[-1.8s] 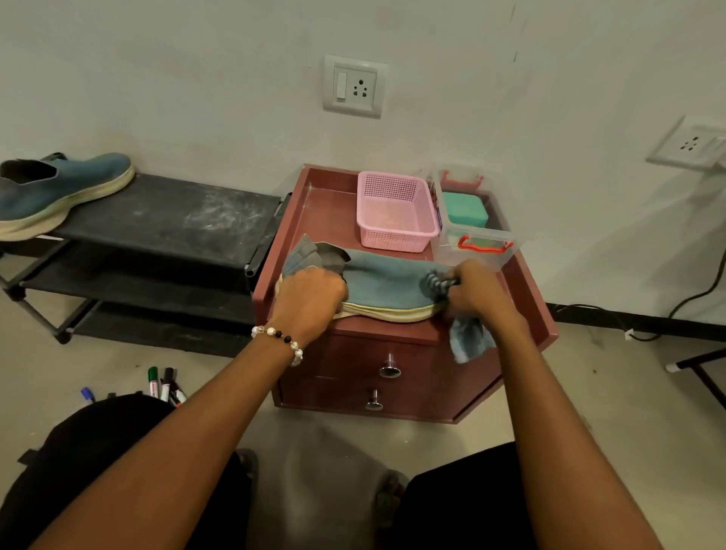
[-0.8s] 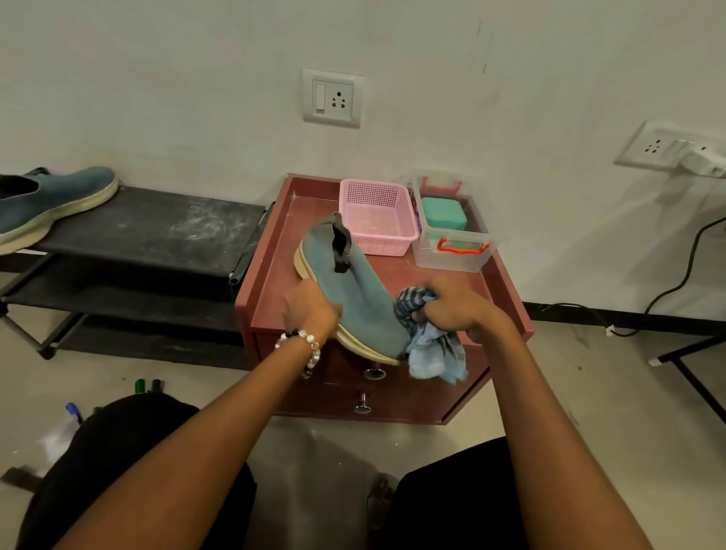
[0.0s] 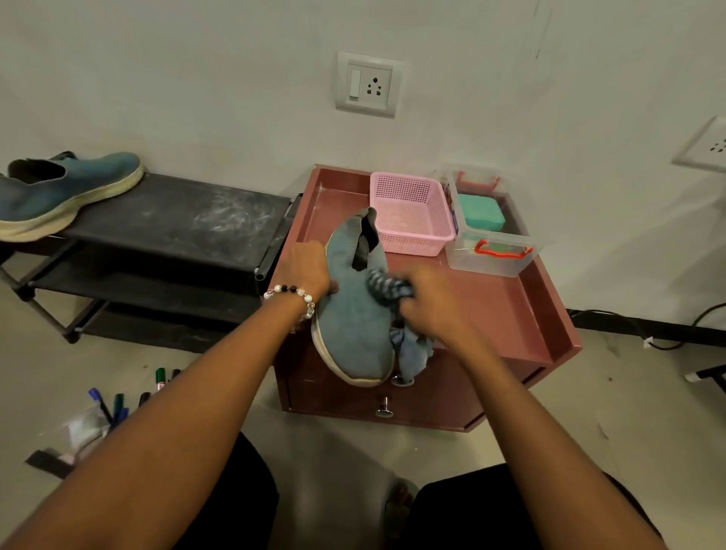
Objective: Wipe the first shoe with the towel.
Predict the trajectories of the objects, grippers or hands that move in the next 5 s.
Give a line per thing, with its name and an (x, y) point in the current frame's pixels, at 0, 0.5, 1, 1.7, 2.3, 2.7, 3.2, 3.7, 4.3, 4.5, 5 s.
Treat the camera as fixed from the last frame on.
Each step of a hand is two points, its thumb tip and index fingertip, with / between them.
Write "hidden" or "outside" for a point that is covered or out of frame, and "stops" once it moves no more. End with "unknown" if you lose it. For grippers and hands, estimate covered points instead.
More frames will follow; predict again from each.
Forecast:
blue slip-on shoe with cream sole: (355, 299) (353, 297) (352, 298) (351, 296) (353, 296) (356, 291) (358, 291) (351, 293) (356, 315) (382, 302) (382, 293)
blue striped towel: (404, 320) (379, 291) (365, 263) (372, 277) (372, 283) (377, 287) (387, 297) (389, 306) (422, 314) (435, 320) (422, 299)
left hand: (340, 288)/(318, 275) (343, 265)/(312, 270) (335, 268)/(311, 267) (332, 273)/(317, 275) (333, 270)/(318, 272) (332, 272)/(319, 273) (354, 323)/(347, 274) (321, 298)/(319, 276) (310, 290)/(324, 265) (346, 270)/(356, 252) (331, 265)/(338, 253)
right hand: (404, 295)/(386, 288) (374, 282)/(364, 264) (373, 266)/(363, 245) (343, 277)/(344, 276) (359, 293)/(350, 291) (367, 294)/(356, 289) (381, 291)/(361, 281) (385, 298)/(374, 300) (417, 299)/(394, 287) (430, 301)/(401, 284) (421, 272)/(419, 274)

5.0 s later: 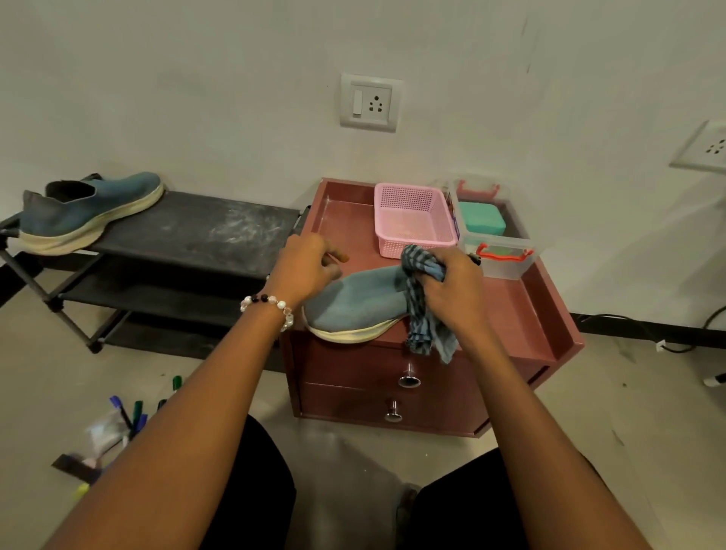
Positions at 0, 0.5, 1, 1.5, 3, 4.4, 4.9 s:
blue slip-on shoe with cream sole: (386, 295) (392, 297) (403, 296) (406, 295) stops
blue striped towel: (424, 299) (421, 289) (420, 309) (411, 319) (366, 326) (366, 320) (397, 318)
left hand: (337, 269)/(344, 258) (334, 348)/(322, 270) (343, 329)/(335, 262) (348, 330)/(340, 264) (345, 328)/(343, 268) (347, 332)/(343, 273) (351, 327)/(350, 274)
right hand: (423, 274)/(421, 276) (418, 242)/(425, 247) (375, 303)/(369, 284) (355, 310)/(360, 295) (320, 318)/(333, 296) (350, 314)/(332, 295) (378, 301)/(370, 289)

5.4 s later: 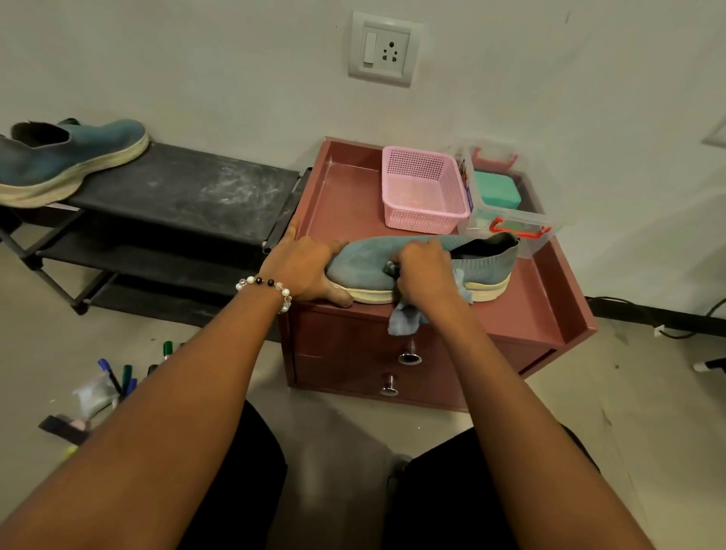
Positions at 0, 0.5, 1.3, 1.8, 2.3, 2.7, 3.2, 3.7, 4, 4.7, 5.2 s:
blue striped towel: (420, 295) (426, 292) (388, 297) (385, 297) (438, 290) (437, 306) (478, 300) (481, 296) (437, 294) (470, 281) (446, 270)
left hand: (355, 301)/(352, 243) (354, 300)/(350, 243) (356, 302)/(344, 254) (355, 303)/(342, 258) (377, 292)/(377, 243) (364, 286)/(368, 244) (357, 282)/(370, 247) (354, 280)/(370, 246) (352, 282)/(369, 247) (349, 289)/(369, 251) (353, 293)/(369, 251)
right hand: (409, 267)/(401, 261) (410, 267)/(406, 259) (362, 283)/(352, 265) (358, 283)/(346, 265) (446, 268)/(427, 264) (417, 282)/(405, 267) (442, 277)/(438, 268) (442, 275)/(436, 272) (407, 289)/(384, 269) (426, 268)/(415, 256) (402, 260)/(393, 238)

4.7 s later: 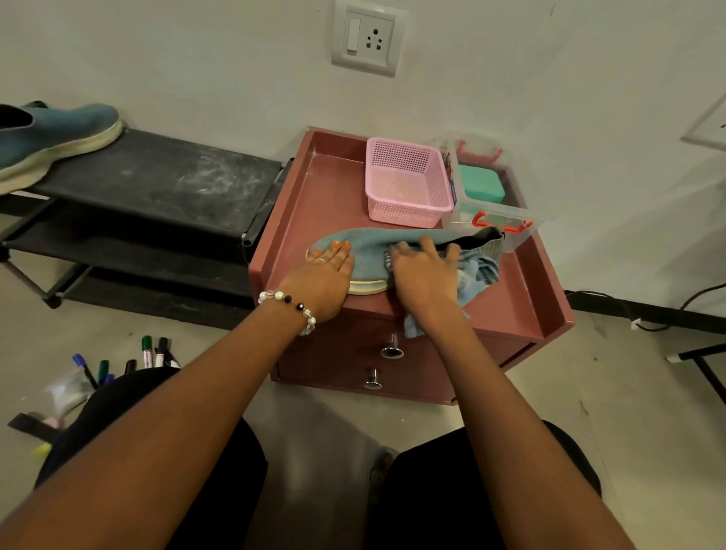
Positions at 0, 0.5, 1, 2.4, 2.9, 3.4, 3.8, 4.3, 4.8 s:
blue striped towel: (451, 276) (427, 265) (453, 268) (423, 265) (407, 286) (424, 279) (422, 292) (413, 290) (406, 287)
left hand: (330, 283)/(351, 245) (334, 287)/(351, 244) (334, 292)/(350, 247) (334, 293)/(352, 245) (337, 293)/(351, 245) (338, 289)/(353, 242) (338, 294)/(352, 246) (351, 318)/(354, 248) (348, 320)/(355, 248)
right hand: (408, 262)/(398, 249) (383, 254)/(375, 231) (403, 255)/(400, 250) (392, 271)/(362, 251) (378, 288)/(356, 260) (446, 264)/(439, 251) (418, 290)/(396, 248) (409, 294)/(385, 252) (382, 296)/(360, 257)

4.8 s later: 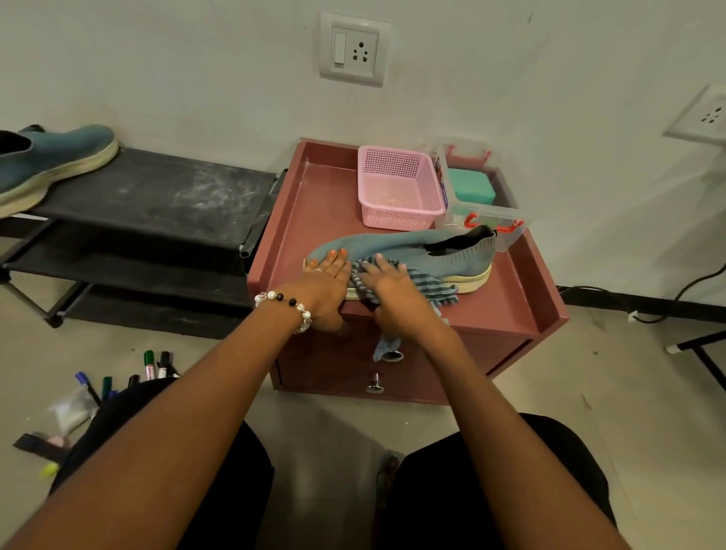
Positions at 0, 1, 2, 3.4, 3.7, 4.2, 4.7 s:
blue striped towel: (402, 290) (403, 288) (443, 283) (415, 271) (426, 275) (443, 271) (390, 288)
left hand: (346, 325)/(350, 254) (348, 324)/(350, 254) (344, 319)/(351, 253) (332, 318)/(350, 256) (338, 320)/(350, 256) (345, 264)/(351, 239) (323, 291)/(328, 235)
right hand: (378, 300)/(356, 262) (376, 289)/(359, 264) (450, 263)/(424, 259) (393, 271)/(366, 257) (394, 268)/(381, 258) (463, 261)/(449, 240) (368, 332)/(357, 287)

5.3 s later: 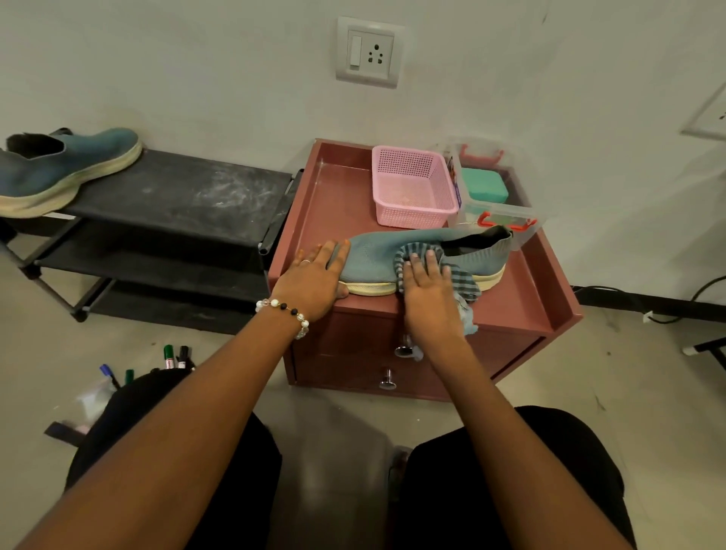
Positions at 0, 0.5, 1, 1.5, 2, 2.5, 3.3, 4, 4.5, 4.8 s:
blue slip-on shoe with cream sole: (420, 260) (418, 257) (421, 258) (422, 257) (424, 255) (428, 251) stops
blue striped towel: (437, 282) (430, 284) (416, 283) (419, 277) (414, 284) (426, 276) (392, 281) (408, 279) (412, 282) (422, 278)
left hand: (346, 286)/(345, 236) (350, 287)/(345, 241) (347, 286)/(345, 238) (348, 289)/(354, 233) (347, 269)/(357, 247) (352, 265)/(358, 244) (331, 281)/(347, 249) (340, 275)/(353, 244) (348, 269)/(357, 242) (346, 265)/(359, 238)
right hand: (417, 292)/(410, 248) (422, 337)/(400, 282) (431, 307)/(384, 275) (422, 292)/(384, 252) (415, 299)/(392, 243) (436, 295)/(422, 233) (354, 362)/(369, 282) (383, 320)/(391, 246) (388, 318)/(387, 248) (410, 296)/(396, 251)

